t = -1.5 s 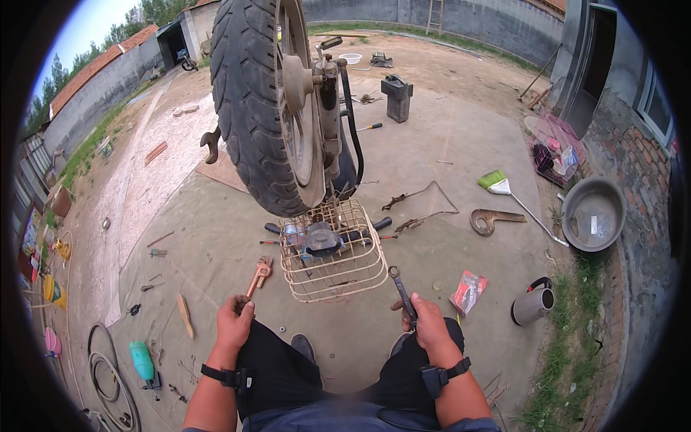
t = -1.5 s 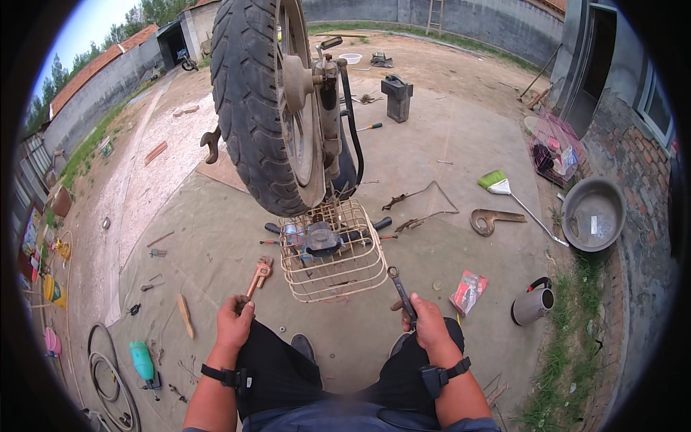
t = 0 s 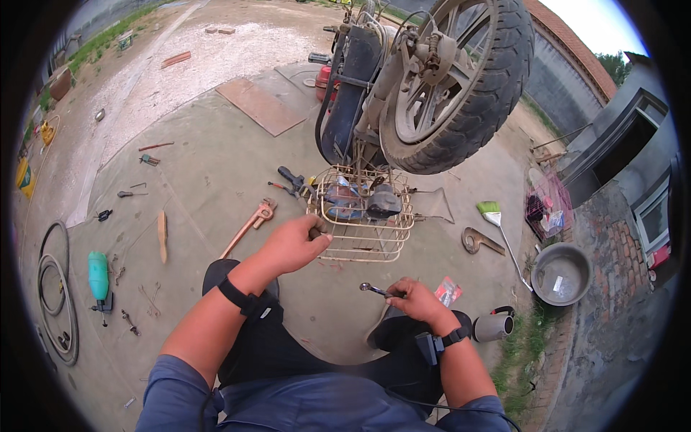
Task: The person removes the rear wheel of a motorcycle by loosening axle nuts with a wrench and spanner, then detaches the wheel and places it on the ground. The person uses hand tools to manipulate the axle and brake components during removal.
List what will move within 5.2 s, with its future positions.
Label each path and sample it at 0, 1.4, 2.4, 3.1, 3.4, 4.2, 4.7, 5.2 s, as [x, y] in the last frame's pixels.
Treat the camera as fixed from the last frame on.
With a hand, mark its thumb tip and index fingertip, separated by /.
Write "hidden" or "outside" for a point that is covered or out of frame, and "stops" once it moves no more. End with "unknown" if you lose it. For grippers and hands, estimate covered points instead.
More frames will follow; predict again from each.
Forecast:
small silver combination spanner: [376, 291] [361, 306] [363, 309] [368, 308] [368, 311] [362, 308] [362, 309] [349, 315]
left hand: [330, 238]/[321, 232] [341, 283]/[333, 275] stops
right hand: [390, 301]/[389, 295] [374, 306]/[370, 303] [371, 304]/[373, 300] [368, 307]/[367, 303] [365, 306]/[367, 304] [366, 305]/[366, 304] [367, 306]/[366, 304] [368, 313]/[368, 305]

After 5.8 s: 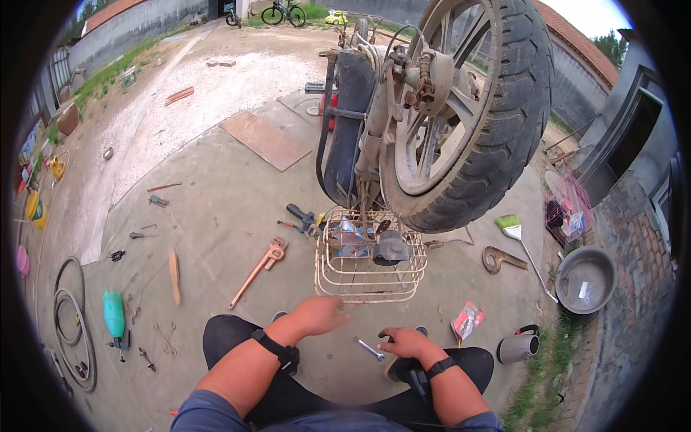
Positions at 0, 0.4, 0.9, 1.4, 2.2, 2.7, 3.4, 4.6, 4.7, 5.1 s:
large rusty open-end wrench: hidden hidden [390, 89] [389, 82] [369, 91] [360, 116] [364, 99] [372, 94] stops
motorcycle wheel with tire: [466, 108] [466, 108] [466, 108] [466, 108] [466, 108] [470, 93] [476, 108] [473, 104] stops
left hand: [347, 316]/[338, 307] [325, 208]/[334, 212] [379, 94]/[388, 106] [395, 103]/[395, 109] [374, 95]/[382, 106] [358, 131]/[359, 137] [363, 110]/[364, 109] [371, 102]/[364, 115] stops
right hand: [377, 347]/[382, 336] [374, 345]/[378, 333] [371, 343]/[375, 330] [371, 342]/[373, 327] [463, 259]/[476, 217] [418, 192]/[457, 156] [419, 211]/[446, 174] [417, 207]/[442, 173] stops

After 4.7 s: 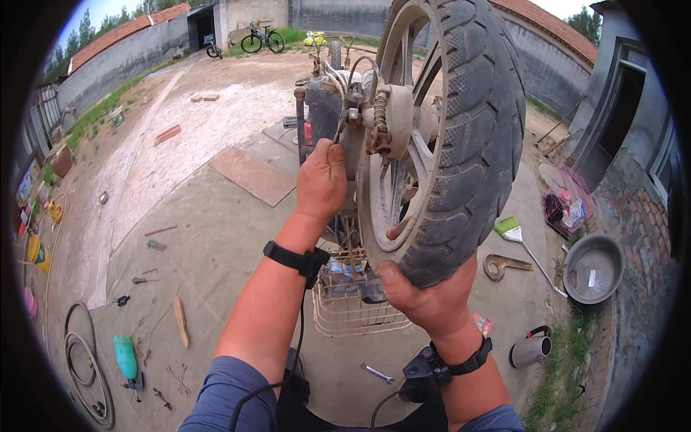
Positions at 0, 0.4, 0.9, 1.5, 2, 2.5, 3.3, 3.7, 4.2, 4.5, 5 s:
large rusty open-end wrench: [339, 132] [338, 133] [338, 140] [333, 146] [323, 160] [335, 144] [336, 144] [331, 163] [326, 111] [332, 54] [323, 112]
left hand: [340, 144]/[336, 157] [340, 144]/[336, 157] [341, 149]/[338, 163] [336, 155]/[334, 182] [325, 178]/[321, 194] [336, 159]/[331, 162] [340, 154]/[337, 162] [338, 187]/[331, 177] [346, 120]/[337, 92] [343, 13]/[331, 29] [315, 92]/[313, 105]
right hand: [385, 263]/[409, 224] [382, 262]/[407, 225] [374, 265]/[419, 207] [374, 252]/[428, 194] [377, 254]/[438, 192] [380, 267]/[407, 223] [370, 270]/[410, 214] [374, 256]/[433, 193] [373, 249]/[438, 190] [369, 259]/[433, 195] [368, 274]/[407, 222]

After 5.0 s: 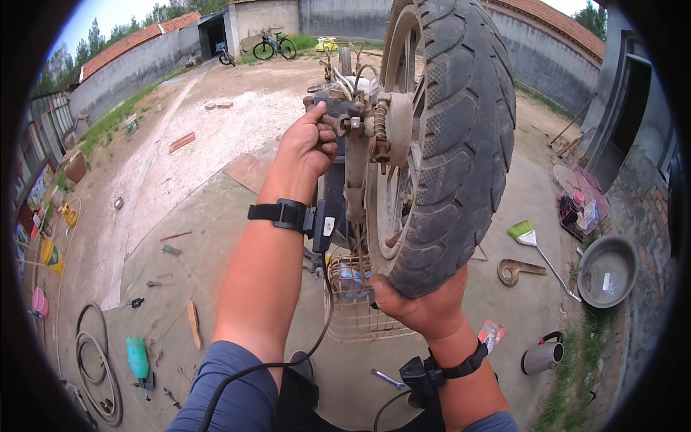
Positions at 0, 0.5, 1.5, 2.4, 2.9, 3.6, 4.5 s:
large rusty open-end wrench: [329, 121] [303, 164] [319, 131] [288, 154] [323, 70] [305, 156] [310, 138]
left hand: [321, 101]/[319, 114] [284, 169]/[297, 174] [304, 124]/[314, 124] [278, 162]/[283, 145] [323, 63]/[323, 66] [287, 160]/[297, 152] [295, 131]/[308, 131]
right hand: [370, 281]/[408, 230] [365, 277]/[429, 210] [363, 287]/[413, 219] [461, 129]/[446, 140] [462, 130]/[453, 139] [462, 143]/[454, 133] [455, 147]/[451, 136]

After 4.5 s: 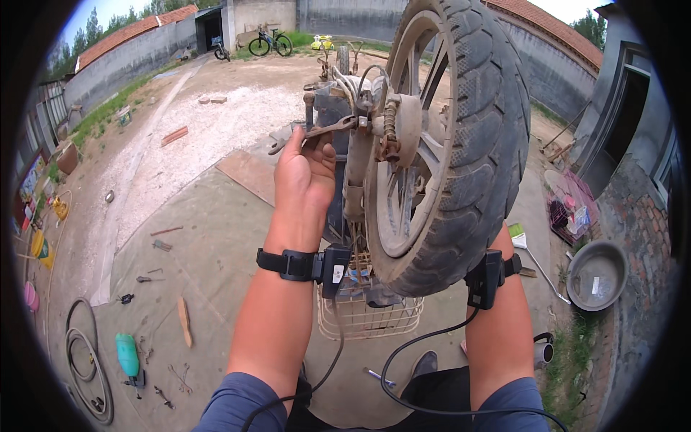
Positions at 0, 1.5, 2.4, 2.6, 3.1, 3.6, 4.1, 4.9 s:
large rusty open-end wrench: [311, 134] [321, 111] [316, 112] [317, 111] [308, 120] [285, 228] [274, 284] [333, 107]
left hand: [297, 127]/[309, 127] [347, 108]/[355, 118] [348, 112]/[357, 117] [346, 112]/[355, 118] [334, 113]/[342, 129] [296, 239]/[297, 232] [277, 294]/[277, 286] [366, 122]/[366, 118]
right hand: [456, 149]/[451, 137] [462, 145]/[455, 133] [465, 140]/[454, 134] [463, 140]/[455, 133] [462, 141]/[454, 133] [479, 153]/[463, 140] [514, 161]/[478, 134] [494, 143]/[464, 129]

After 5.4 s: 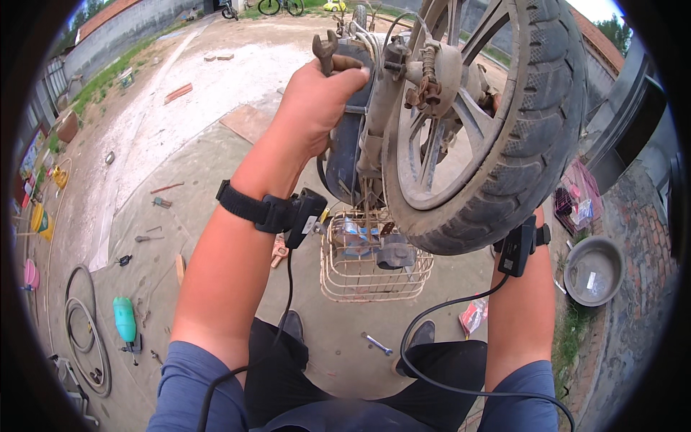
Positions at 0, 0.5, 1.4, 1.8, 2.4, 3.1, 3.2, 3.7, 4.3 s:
large rusty open-end wrench: [326, 56] [299, 181] [267, 158] [287, 116] outside outside outside stops
motorcycle wheel with tire: [483, 113] [483, 113] [414, 90] [356, 65] [415, 75] [433, 71] stops
left hand: [364, 70]/[361, 71] [306, 202]/[305, 191] [284, 139]/[290, 151] [297, 61]/[304, 78] outside/[383, 33] [551, 17]/[469, 36] [550, 19]/[463, 33] [534, 12]/[471, 35] [532, 14]/[474, 38]
right hand: [515, 107]/[492, 93] [504, 105]/[486, 94] [485, 90]/[475, 96] [479, 101]/[468, 108] [465, 128]/[455, 136] [463, 132]/[457, 144] [465, 131]/[460, 143] [468, 130]/[466, 141] [472, 132]/[469, 142]

